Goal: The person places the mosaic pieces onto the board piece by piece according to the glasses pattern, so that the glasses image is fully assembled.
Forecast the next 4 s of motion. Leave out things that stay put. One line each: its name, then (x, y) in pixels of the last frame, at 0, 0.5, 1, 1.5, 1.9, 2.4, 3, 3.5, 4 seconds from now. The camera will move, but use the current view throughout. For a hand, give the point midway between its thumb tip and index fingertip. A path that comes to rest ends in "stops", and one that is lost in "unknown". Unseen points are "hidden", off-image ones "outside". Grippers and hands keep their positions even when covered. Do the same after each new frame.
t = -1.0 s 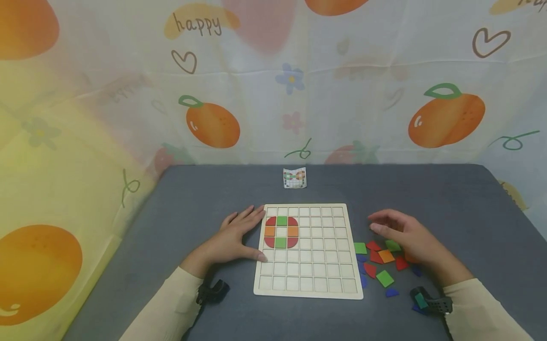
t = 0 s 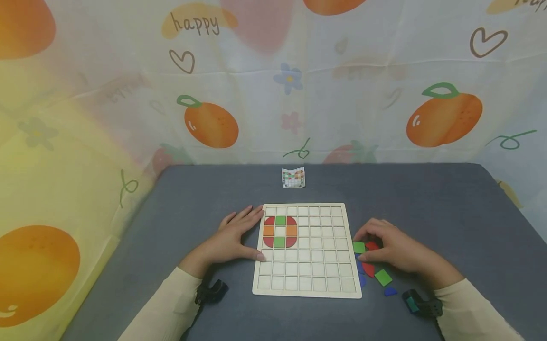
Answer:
green square tile: (359, 247) (359, 240) (351, 231) (329, 227) (315, 229) (303, 231) stops
right hand: (349, 249) (348, 241) (342, 231) (323, 227) (309, 226) (297, 228) (298, 221) (307, 213) (334, 199)

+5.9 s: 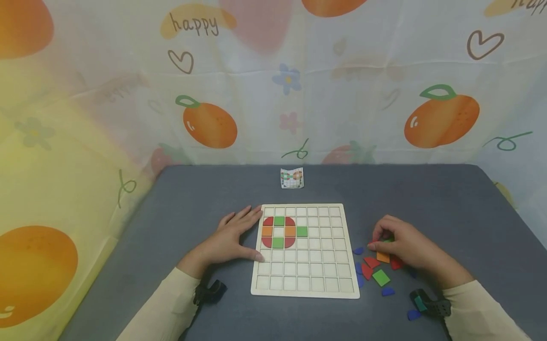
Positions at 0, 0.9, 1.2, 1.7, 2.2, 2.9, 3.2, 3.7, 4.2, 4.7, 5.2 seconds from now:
red quarter-circle tile: (374, 242) (376, 237) (369, 233) (337, 231) (313, 222) stops
right hand: (363, 243) (364, 239) (360, 236) (331, 228) (308, 217) (308, 217) (308, 218) (307, 214) (325, 202) (364, 212) (370, 235)

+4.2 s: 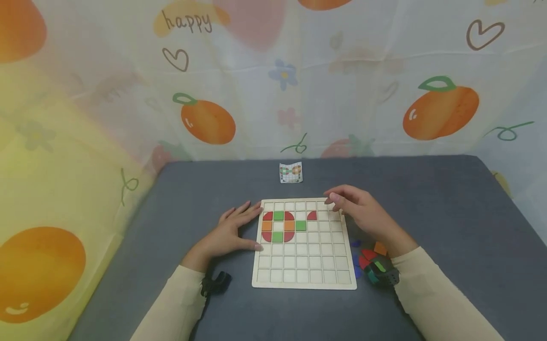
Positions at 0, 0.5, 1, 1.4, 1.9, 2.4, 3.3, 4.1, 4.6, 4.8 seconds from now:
green square tile: (390, 237) (390, 237) (390, 237) (390, 237) (390, 238) (389, 236) (336, 230) (311, 226) stops
right hand: (323, 197) (361, 207) (367, 229) (371, 241) (377, 238) (379, 236) (332, 226) (305, 221) (307, 215) (313, 209)

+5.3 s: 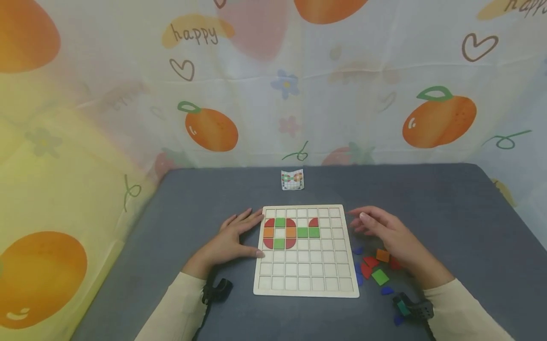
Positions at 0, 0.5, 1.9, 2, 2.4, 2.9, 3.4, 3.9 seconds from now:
orange square tile: (383, 256) (383, 256) (370, 236) (368, 235) (352, 235) (331, 221) (324, 223) (324, 222)
right hand: (349, 214) (372, 235) (365, 232) (363, 230) (348, 229) (328, 218) (320, 219) (321, 221)

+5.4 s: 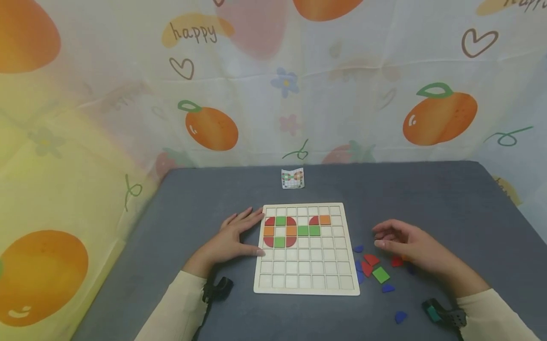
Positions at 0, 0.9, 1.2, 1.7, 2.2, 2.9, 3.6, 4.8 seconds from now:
red quarter-circle tile: (371, 260) (373, 244) (367, 240) (347, 222) (337, 220) stops
right hand: (367, 235) (362, 247) (360, 240) (344, 223) (333, 218) (330, 215) (354, 212) (367, 258)

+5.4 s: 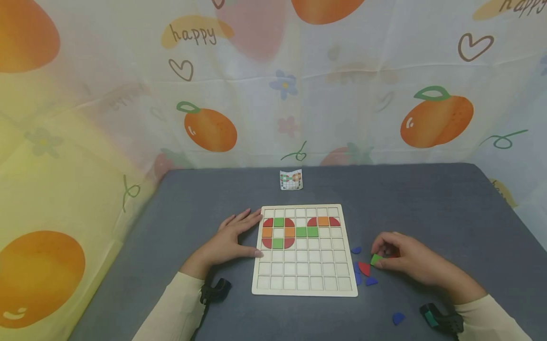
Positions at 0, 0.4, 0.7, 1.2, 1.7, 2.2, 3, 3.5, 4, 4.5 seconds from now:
green square tile: (376, 260) (373, 247) (364, 239) (344, 230) (335, 232) stops
red quarter-circle tile: (364, 269) (364, 269) (364, 269) (364, 269) (364, 269) (364, 269) (364, 269) (364, 269) (364, 266) (362, 249)
right hand: (366, 258) (366, 244) (360, 234) (339, 226) (331, 227) (335, 219) (383, 222) (360, 259) (355, 265) (351, 249)

